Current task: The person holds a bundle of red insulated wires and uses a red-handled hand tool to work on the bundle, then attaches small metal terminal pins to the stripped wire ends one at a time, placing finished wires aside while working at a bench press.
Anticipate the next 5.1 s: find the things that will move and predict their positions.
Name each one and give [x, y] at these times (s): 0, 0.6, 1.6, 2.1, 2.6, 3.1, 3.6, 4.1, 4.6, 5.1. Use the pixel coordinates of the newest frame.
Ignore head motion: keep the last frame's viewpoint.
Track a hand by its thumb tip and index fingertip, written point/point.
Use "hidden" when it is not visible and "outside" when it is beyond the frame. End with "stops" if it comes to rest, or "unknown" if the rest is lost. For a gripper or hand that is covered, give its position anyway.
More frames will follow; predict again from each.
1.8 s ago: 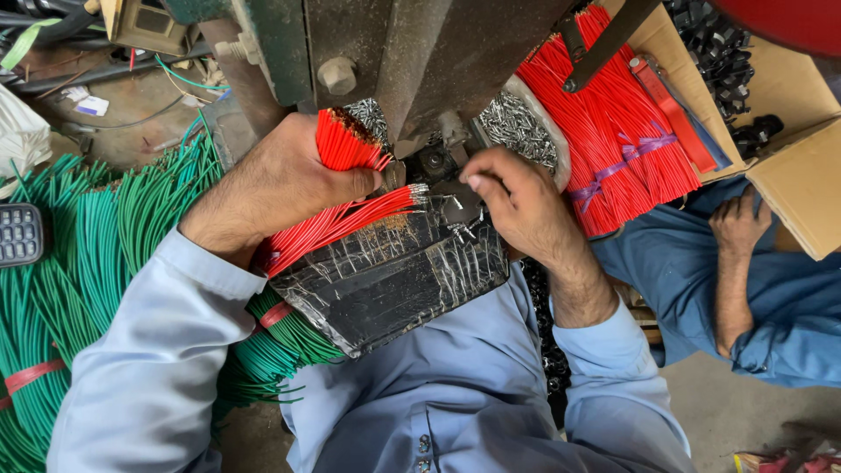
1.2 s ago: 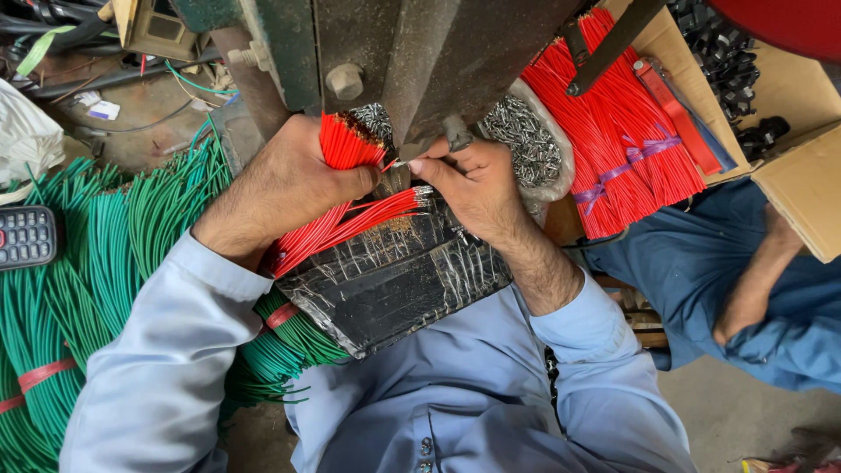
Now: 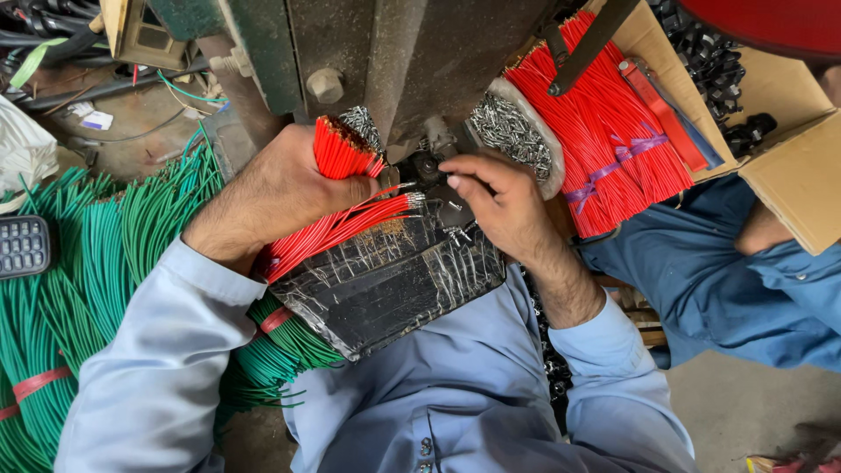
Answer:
right hand: [454, 182]/[449, 171] [409, 167]/[411, 167] [458, 208]/[457, 197] [420, 165]/[417, 158] [408, 170]/[407, 167] [452, 227]/[449, 218] [428, 166]/[424, 154] [407, 169]/[407, 168] [410, 175]/[407, 167] [458, 222]/[458, 207]

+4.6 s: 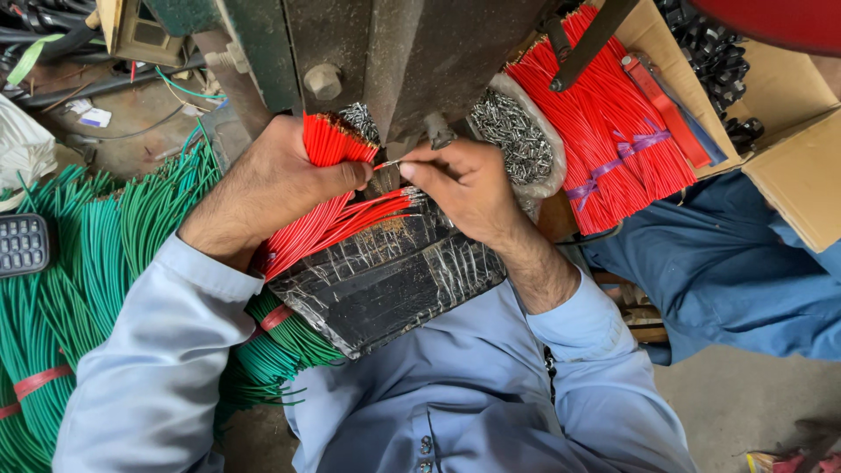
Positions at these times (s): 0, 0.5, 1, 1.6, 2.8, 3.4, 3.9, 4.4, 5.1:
small metal terminal pin: hidden [455, 211] [429, 156] [395, 163] hidden hidden hidden hidden hidden
right hand: [410, 172]/[408, 164] [459, 219]/[459, 203] [439, 164]/[430, 154] [410, 165]/[409, 163] [485, 196]/[480, 183] [457, 175]/[454, 164] [412, 164]/[416, 166] [410, 164]/[413, 167] [474, 224]/[465, 211]

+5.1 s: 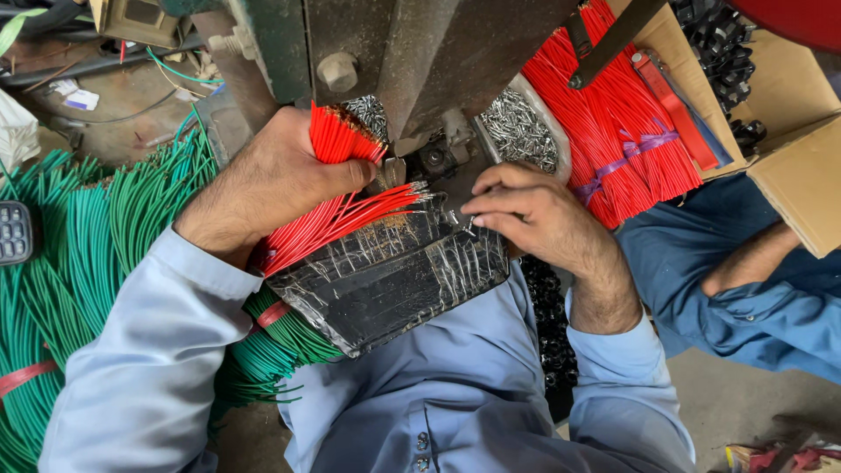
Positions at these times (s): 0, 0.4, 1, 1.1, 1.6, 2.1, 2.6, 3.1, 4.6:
right hand: [477, 220]/[468, 207] [469, 181]/[458, 171] [413, 158]/[418, 159] [413, 159]/[419, 160] [428, 174]/[423, 165] [449, 181]/[448, 174] [418, 156]/[419, 158] stops

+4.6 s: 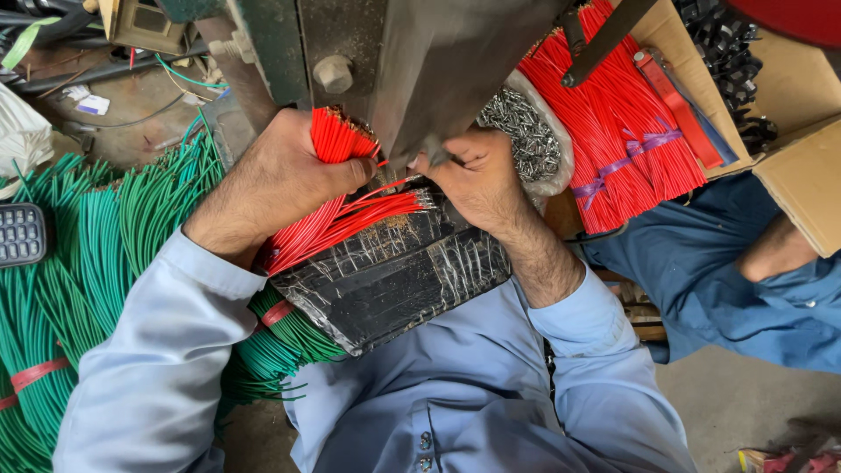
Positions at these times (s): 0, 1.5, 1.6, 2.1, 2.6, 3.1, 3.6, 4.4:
left hand: [365, 172]/[372, 160] [374, 179]/[379, 173] [377, 180]/[379, 175] [375, 185]/[376, 186] [375, 183]/[384, 171] [372, 176]/[379, 167] [370, 172]/[376, 163] [366, 172]/[370, 165]
right hand: [416, 158]/[416, 158] [478, 220]/[464, 205] [483, 203]/[468, 188] [475, 198]/[469, 188] [477, 174]/[470, 167] [422, 159]/[420, 152] [415, 162]/[416, 160] [418, 168]/[413, 160]

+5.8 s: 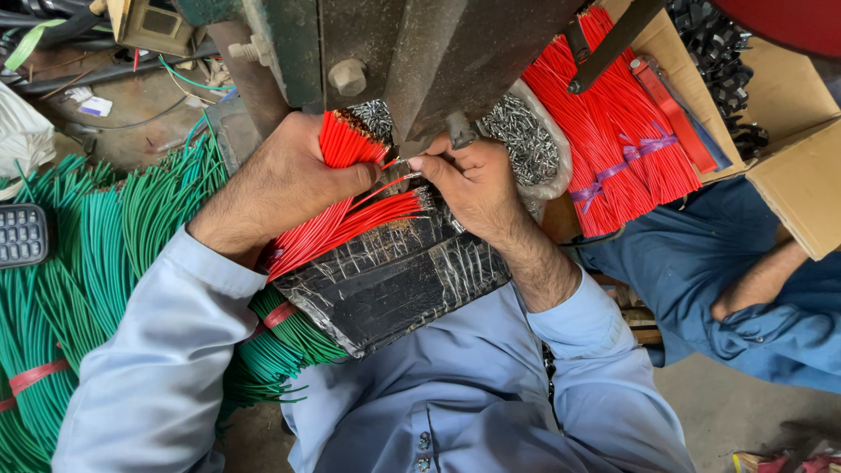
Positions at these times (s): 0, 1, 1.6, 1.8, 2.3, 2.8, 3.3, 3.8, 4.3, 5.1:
left hand: [370, 175]/[378, 165] [383, 186]/[384, 178] [375, 175]/[380, 164] stops
right hand: [417, 162]/[422, 164] [465, 207]/[472, 202] [422, 159]/[423, 161] [417, 162]/[420, 165] [437, 188]/[432, 178] [447, 184]/[449, 172] [419, 163]/[422, 163] [419, 168]/[417, 165] [481, 216]/[477, 200] [440, 156]/[439, 146]

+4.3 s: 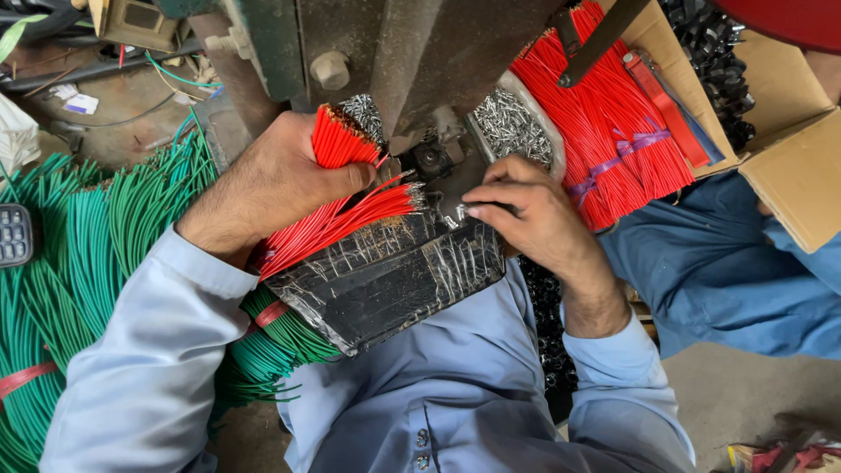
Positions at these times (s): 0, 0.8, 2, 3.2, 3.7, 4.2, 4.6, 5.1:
right hand: [474, 212]/[470, 196] [432, 152]/[432, 142] [409, 157]/[410, 155] [452, 157]/[444, 151] [410, 156]/[411, 159] [410, 163]/[406, 158] [457, 207]/[453, 194] [472, 192]/[465, 185]

